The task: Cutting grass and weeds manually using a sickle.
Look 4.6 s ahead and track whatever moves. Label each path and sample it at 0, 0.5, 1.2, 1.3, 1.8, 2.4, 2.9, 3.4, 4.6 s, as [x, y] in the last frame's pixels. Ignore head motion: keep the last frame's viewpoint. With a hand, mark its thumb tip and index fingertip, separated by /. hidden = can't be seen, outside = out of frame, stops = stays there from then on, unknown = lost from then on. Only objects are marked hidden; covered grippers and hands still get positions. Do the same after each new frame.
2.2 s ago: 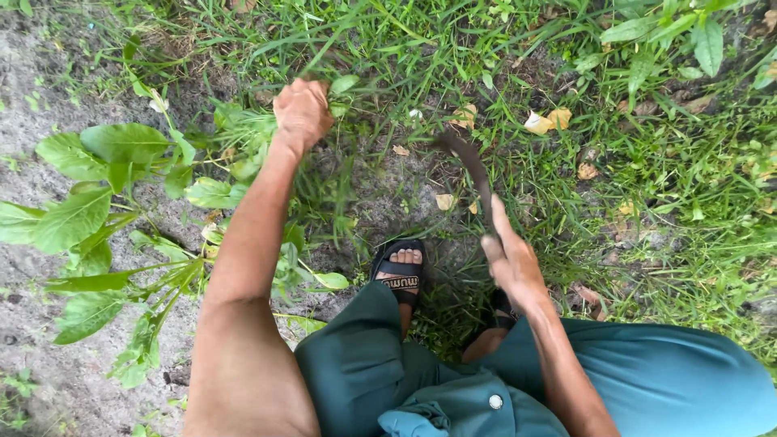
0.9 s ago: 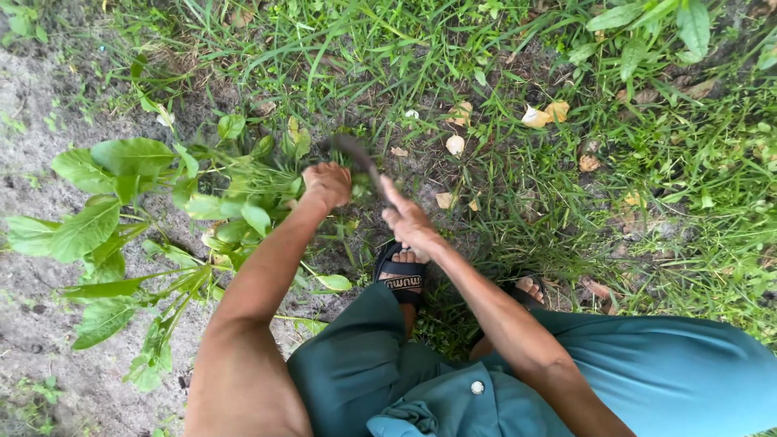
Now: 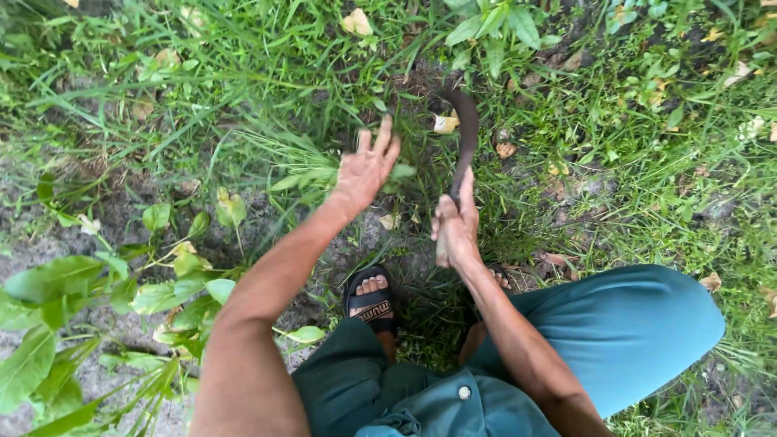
curved sickle with dark blade: [464, 164] [400, 155] [433, 149] [429, 159] [582, 179] [562, 60] [551, 168] [621, 92] [664, 40]
bunch of green grass and weeds: [322, 168] [277, 137] [343, 151] [339, 142] [320, 71] [429, 20] [377, 103] [461, 68] [466, 17]
left hand: [365, 159]/[385, 135] [319, 106]/[324, 115] [400, 139]/[392, 147] [393, 137]/[389, 148] [366, 70]/[379, 46] [483, 48]/[508, 10] [433, 103]/[434, 103] [508, 77]/[549, 36] [505, 16]/[512, 8]
right hand: [442, 196]/[466, 166] [409, 196]/[410, 150] [429, 187]/[439, 154] [428, 201]/[434, 166] [566, 244]/[597, 184] [549, 118]/[575, 60] [574, 208]/[562, 180] [610, 120]/[629, 90] [668, 60]/[652, 42]

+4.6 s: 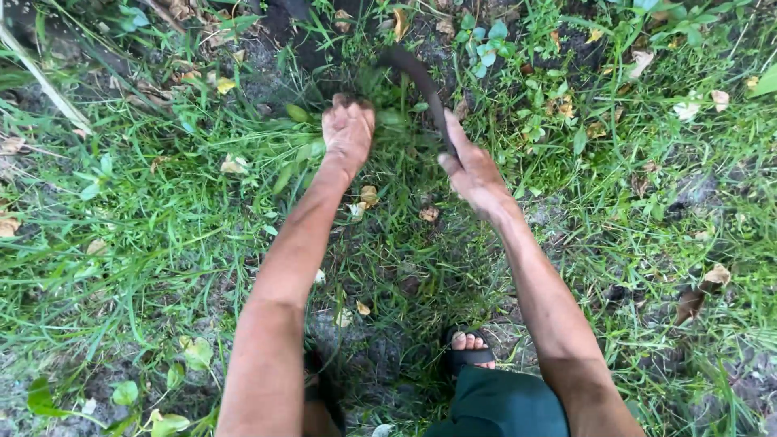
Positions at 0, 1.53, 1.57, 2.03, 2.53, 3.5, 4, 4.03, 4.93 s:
curved sickle with dark blade: [438, 115] [393, 232] [396, 234] [476, 216] [393, 195] [369, 168] [430, 209] [438, 200] [367, 125]
bunch of green grass and weeds: [310, 140] [291, 209] [284, 211] [67, 216] [160, 299] [282, 193] [272, 214] [269, 219] [213, 211]
left hand: [342, 125]/[348, 115] [346, 213]/[347, 191] [342, 211]/[345, 190] [51, 189]/[43, 162] [212, 286]/[223, 287] [343, 187]/[360, 162] [333, 209]/[336, 204] [332, 213]/[334, 209] [272, 188]/[276, 157]
right hand: [444, 134]/[436, 117] [416, 258]/[402, 227] [420, 265]/[405, 233] [487, 255]/[481, 210] [402, 231]/[402, 192] [374, 201]/[378, 169] [463, 235]/[449, 199] [472, 230]/[458, 193] [366, 161]/[368, 128]

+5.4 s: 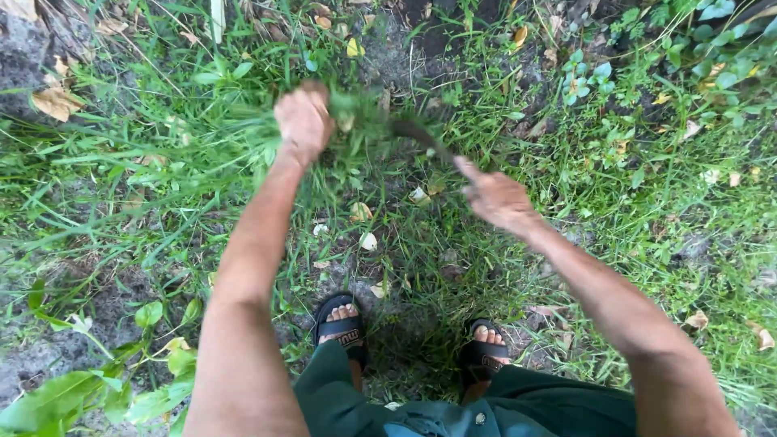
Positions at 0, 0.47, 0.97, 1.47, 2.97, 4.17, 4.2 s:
curved sickle with dark blade: [446, 153] [492, 149] [432, 144] [510, 172] [367, 194] [352, 153] [344, 157]
bunch of green grass and weeds: [273, 131] [190, 160] [332, 184] [296, 147] [262, 252] [255, 195] [249, 192]
left hand: [324, 98]/[312, 101] [277, 148]/[270, 138] [391, 169]/[398, 129] [331, 122]/[335, 120] [325, 249]/[307, 218] [313, 173]/[316, 149] [306, 171]/[307, 149]
right hand: [467, 186]/[456, 152] [487, 186]/[497, 143] [441, 195]/[441, 150] [540, 217]/[524, 169] [395, 226]/[383, 186] [373, 181]/[369, 147] [366, 185]/[362, 153]

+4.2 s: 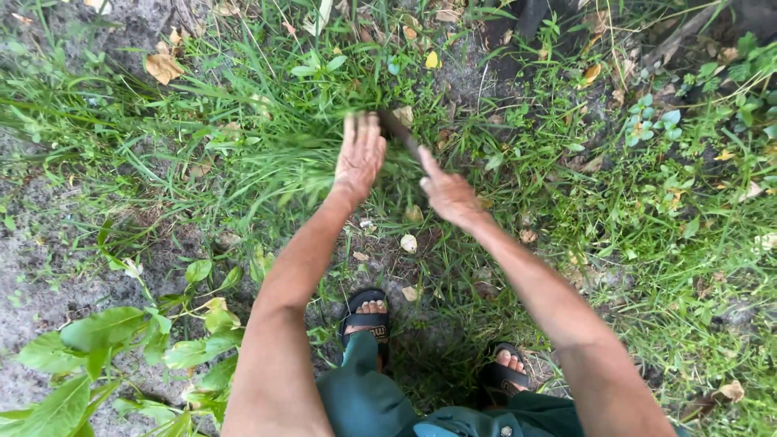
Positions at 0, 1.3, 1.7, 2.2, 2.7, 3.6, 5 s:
curved sickle with dark blade: [412, 146] [403, 205] [427, 189] [423, 196] [373, 218] [359, 197] [383, 208]
bunch of green grass and weeds: [313, 165] [303, 163] [297, 168] [293, 188] [279, 203] [276, 198] [306, 199]
left hand: [368, 155]/[373, 135] [359, 151]/[366, 136] [347, 153]/[350, 123] [358, 178]/[353, 158] [340, 201]/[341, 204] [320, 183]/[320, 167] [348, 189]/[356, 188]
right hand: [427, 175]/[428, 145] [409, 231]/[402, 214] [418, 225]/[432, 192] [434, 224]/[431, 190] [391, 245]/[387, 217] [377, 232]/[368, 196] [392, 230]/[386, 205]

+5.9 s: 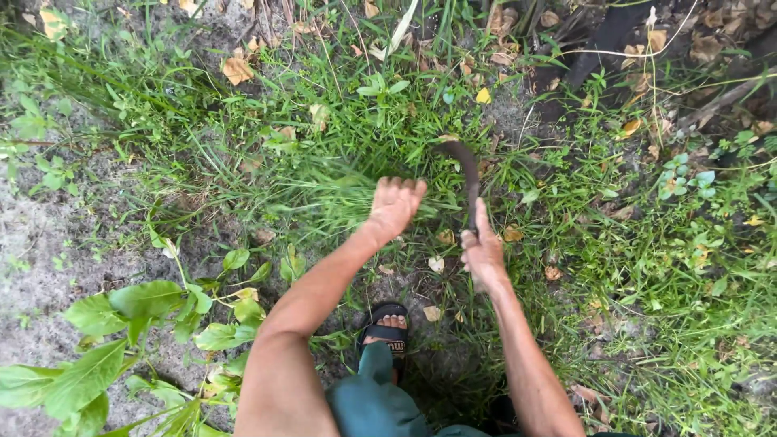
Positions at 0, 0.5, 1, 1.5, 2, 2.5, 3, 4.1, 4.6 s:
curved sickle with dark blade: [474, 200] [487, 207] [410, 247] [405, 239] [544, 204] [463, 252] [474, 185] [589, 217] [611, 243]
bunch of green grass and weeds: [350, 198] [325, 211] [315, 219] [321, 218] [348, 179] [393, 183] [378, 179] [472, 211] [442, 165]
left hand: [403, 193]/[411, 179] [372, 204]/[377, 198] [371, 211]/[370, 217] [379, 213]/[376, 210] [397, 187]/[413, 174] [446, 190]/[441, 146] [425, 177]/[431, 164] [508, 212]/[545, 202] [488, 166]/[495, 169]
right hand: [465, 230]/[480, 196] [485, 241]/[492, 207] [423, 269]/[417, 240] [414, 257]/[411, 233] [528, 232]/[549, 206] [474, 281]/[473, 249] [483, 217]/[488, 184] [567, 249]/[601, 220] [614, 293]/[626, 248]

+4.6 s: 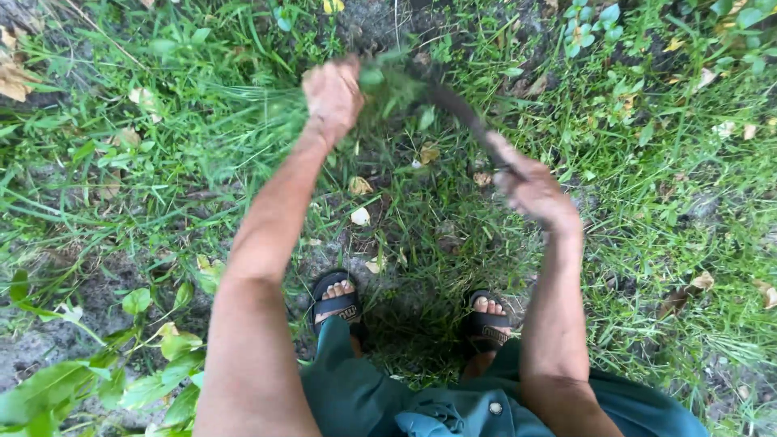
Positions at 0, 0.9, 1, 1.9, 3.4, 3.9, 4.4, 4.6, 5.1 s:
curved sickle with dark blade: [478, 131] [381, 142] [383, 133] [380, 135] [404, 157] [382, 182] [343, 174] [360, 159] [358, 165]
bunch of green grass and weeds: [291, 107] [154, 160] [218, 178] [201, 182] [259, 169] [248, 186] [228, 188] [237, 201] [236, 232]
left hand: [342, 88]/[353, 88] [229, 124]/[240, 119] [281, 163]/[281, 146] [242, 156]/[246, 147] [320, 157]/[319, 157] [307, 184]/[309, 182] [286, 163]/[294, 171] [312, 177]/[305, 180] [298, 199]/[299, 199]
right hand: [497, 182]/[493, 131] [396, 171]/[387, 133] [403, 176]/[394, 135] [414, 171]/[396, 131] [420, 181]/[408, 146] [403, 200]/[388, 170] [368, 203]/[352, 172] [383, 189]/[368, 155] [383, 191]/[367, 156]

